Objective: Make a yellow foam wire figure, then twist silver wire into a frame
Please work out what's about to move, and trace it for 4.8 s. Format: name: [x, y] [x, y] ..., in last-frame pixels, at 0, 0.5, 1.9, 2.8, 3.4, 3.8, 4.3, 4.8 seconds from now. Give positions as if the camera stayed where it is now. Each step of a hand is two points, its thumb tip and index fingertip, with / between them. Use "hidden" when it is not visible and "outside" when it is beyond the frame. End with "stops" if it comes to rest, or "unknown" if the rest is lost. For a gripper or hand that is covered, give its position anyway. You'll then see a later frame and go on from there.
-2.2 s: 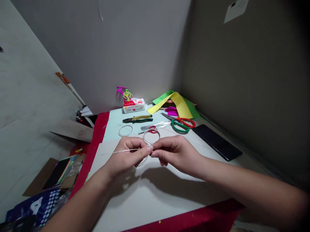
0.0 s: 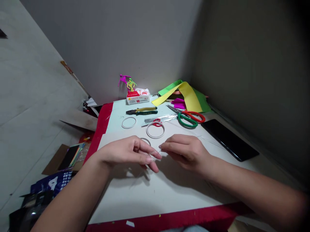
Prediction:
thin silver wire strand: [158, 153] [158, 154] [161, 150] [160, 147] [164, 161] [164, 156] [162, 147] [156, 142]
left hand: [156, 161]/[163, 161] [163, 155]/[159, 166] [160, 152]/[164, 160] [160, 150]/[161, 157] [165, 166]/[167, 177] [164, 158]/[164, 170] [160, 149]/[154, 166] [154, 140]/[151, 152]
right hand: [170, 150]/[161, 152] [165, 154]/[158, 157] [168, 150]/[163, 153] [167, 150]/[163, 149] [171, 160]/[166, 166] [166, 156]/[165, 157] [162, 146]/[171, 151] [165, 145]/[160, 147]

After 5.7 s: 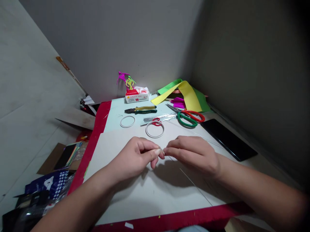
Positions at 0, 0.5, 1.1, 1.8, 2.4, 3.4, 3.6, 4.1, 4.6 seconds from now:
thin silver wire strand: [163, 152] [162, 148] [162, 146] [163, 147] [164, 149] [166, 145] stops
left hand: [162, 152]/[154, 166] [159, 149]/[155, 163] [160, 150]/[157, 164] [161, 150]/[157, 165] [162, 150]/[155, 164] [163, 151]/[164, 164] [164, 147]/[164, 160] [163, 146]/[169, 155] [164, 149]/[160, 164]
right hand: [174, 156]/[165, 154] [164, 150]/[165, 150] [163, 143]/[167, 146] [172, 149]/[165, 150] [171, 152]/[168, 155] [166, 145]/[174, 153] [168, 145]/[172, 140] [172, 148]/[165, 144] [172, 150]/[166, 149]

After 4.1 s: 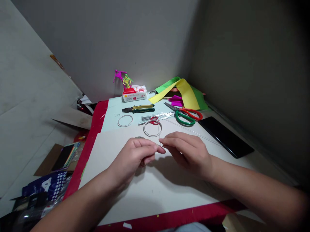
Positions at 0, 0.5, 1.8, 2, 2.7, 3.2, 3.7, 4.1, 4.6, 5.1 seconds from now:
left hand: [159, 145]/[166, 154] [161, 148]/[156, 164] [155, 152]/[167, 141] [157, 148]/[166, 144] [155, 151]/[168, 141] [158, 145]/[155, 160] [157, 148]/[160, 158] [156, 149]/[162, 156] [157, 147]/[161, 161] [156, 152]/[165, 151]
right hand: [169, 147]/[161, 143] [169, 149]/[162, 148] [162, 150]/[167, 156] [162, 148]/[165, 152] [163, 143]/[169, 152] [169, 145]/[162, 143] [168, 146]/[162, 147] [163, 150]/[165, 153] [165, 153]/[163, 150] [164, 144]/[172, 151]

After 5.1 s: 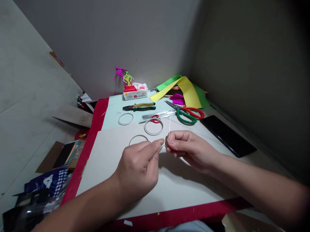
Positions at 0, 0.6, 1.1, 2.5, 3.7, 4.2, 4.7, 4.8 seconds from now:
left hand: [158, 150]/[167, 149] [160, 145]/[169, 148] [159, 145]/[166, 139] [159, 146]/[166, 140] [160, 146]/[166, 151] [159, 144]/[161, 157] [159, 143]/[164, 155] [160, 144]/[164, 154]
right hand: [166, 142]/[174, 149] [172, 143]/[163, 141] [172, 141]/[164, 141] [171, 141]/[168, 143] [168, 143]/[172, 147] [168, 137]/[169, 147] stops

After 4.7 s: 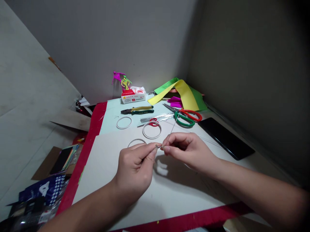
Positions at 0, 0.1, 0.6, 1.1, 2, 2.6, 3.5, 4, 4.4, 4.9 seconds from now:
thin silver wire strand: [160, 147] [160, 147] [160, 147] [159, 137] [163, 162] [161, 158] [163, 154] [161, 163] [158, 164] [159, 158]
left hand: [156, 149]/[160, 161] [156, 150]/[161, 161] [158, 151]/[162, 162] [155, 146]/[161, 155] [161, 157]/[164, 155] [160, 151]/[157, 173] [162, 147]/[164, 173] [158, 161]/[154, 176] [155, 163]/[149, 172] [160, 156]/[147, 167]
right hand: [163, 148]/[165, 152] [162, 149]/[165, 151] [162, 150]/[166, 151] [170, 139]/[170, 135] [165, 171]/[167, 174] [162, 161]/[164, 166] [163, 154]/[161, 157] [168, 166]/[166, 175] [168, 168]/[161, 172] [170, 162]/[162, 167]

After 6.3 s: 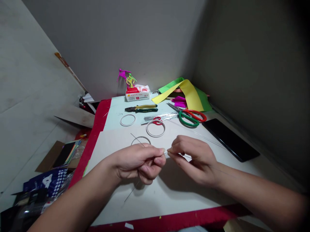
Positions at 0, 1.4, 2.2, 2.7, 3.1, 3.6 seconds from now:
thin silver wire strand: [166, 151] [167, 148] [169, 147] [168, 150] [169, 154] [167, 145]
left hand: [165, 150]/[155, 162] [167, 149]/[169, 163] [169, 149]/[177, 147] [170, 153]/[171, 166] [165, 154]/[175, 150] [166, 150]/[171, 156]
right hand: [176, 154]/[173, 160] [173, 148]/[171, 148] [178, 149]/[170, 149] [175, 152]/[174, 158] [173, 153]/[176, 160] [173, 145]/[171, 150]

